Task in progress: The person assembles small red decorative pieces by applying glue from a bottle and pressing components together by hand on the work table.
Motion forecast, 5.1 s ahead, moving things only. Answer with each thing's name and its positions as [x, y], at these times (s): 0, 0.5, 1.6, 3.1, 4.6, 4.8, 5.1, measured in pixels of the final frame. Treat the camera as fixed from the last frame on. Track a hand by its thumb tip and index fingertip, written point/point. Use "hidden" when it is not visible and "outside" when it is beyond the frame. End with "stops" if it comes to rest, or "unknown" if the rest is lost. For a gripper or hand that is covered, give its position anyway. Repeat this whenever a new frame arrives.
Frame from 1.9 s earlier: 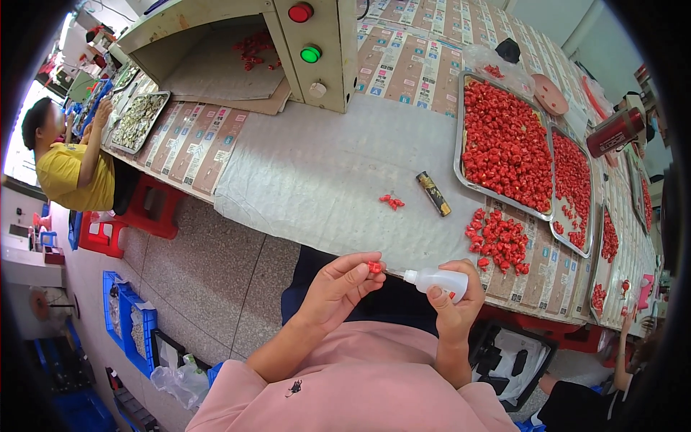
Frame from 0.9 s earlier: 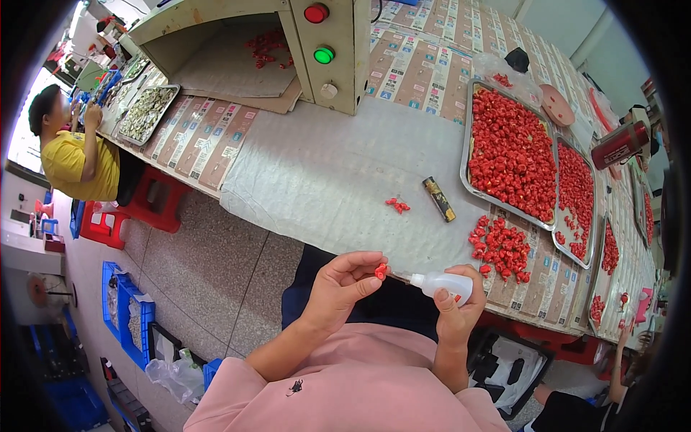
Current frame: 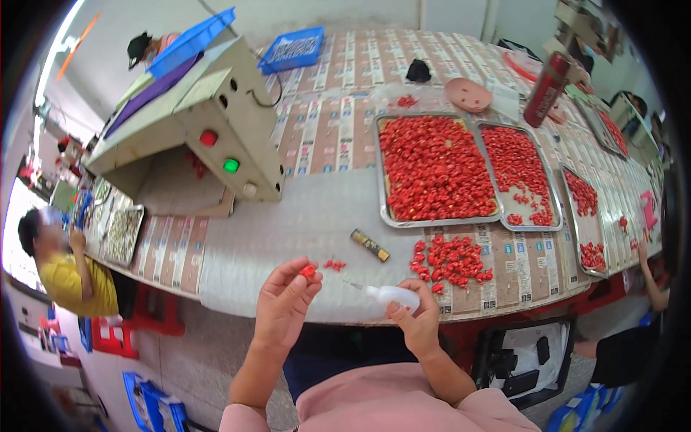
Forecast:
white plastic glue bottle: [396, 298] [393, 295] [384, 295] [413, 292] [424, 315] [423, 311] [418, 308]
small red decorative piece: [309, 271] [387, 129] hidden hidden hidden hidden hidden
left hand: [302, 279]/[303, 261] [380, 123]/[383, 122] [168, 186]/[173, 180] [230, 151]/[230, 148] [353, 311]/[357, 296] stops
right hand: [389, 305]/[397, 291] [384, 305]/[393, 285] [376, 304]/[381, 282] [408, 296]/[421, 279] [410, 327]/[428, 302] [413, 322]/[427, 300] [410, 317]/[421, 299]

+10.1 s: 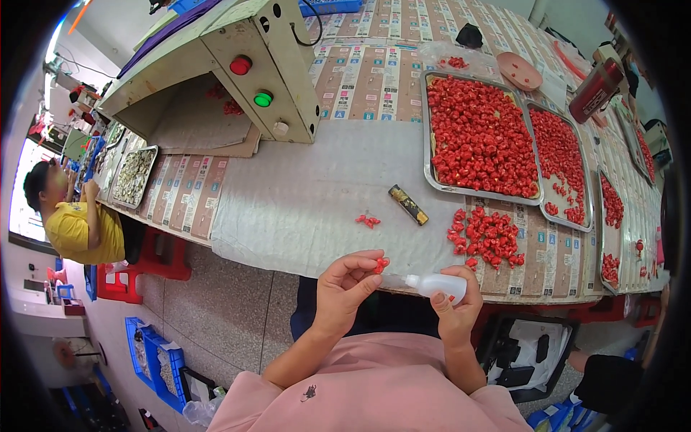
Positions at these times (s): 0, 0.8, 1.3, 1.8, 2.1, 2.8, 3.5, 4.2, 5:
white plastic glue bottle: [439, 286] [439, 287] [439, 286] [442, 278] [415, 250] [336, 242] [327, 241] stops
small red decorative piece: [381, 265] [379, 265] [377, 266] [376, 267] [364, 272] [359, 278] [353, 284] [371, 286] [379, 291]
tiny red component: hidden hidden hidden hidden hidden hidden [375, 228] [377, 289] [383, 291]
right hand: [431, 293]/[445, 274] [433, 295]/[444, 273] [432, 293]/[444, 273] [434, 285]/[445, 267] [404, 259]/[420, 240] [334, 254]/[342, 223] [386, 235]/[385, 227] [383, 293]/[384, 285] [390, 295]/[390, 287]

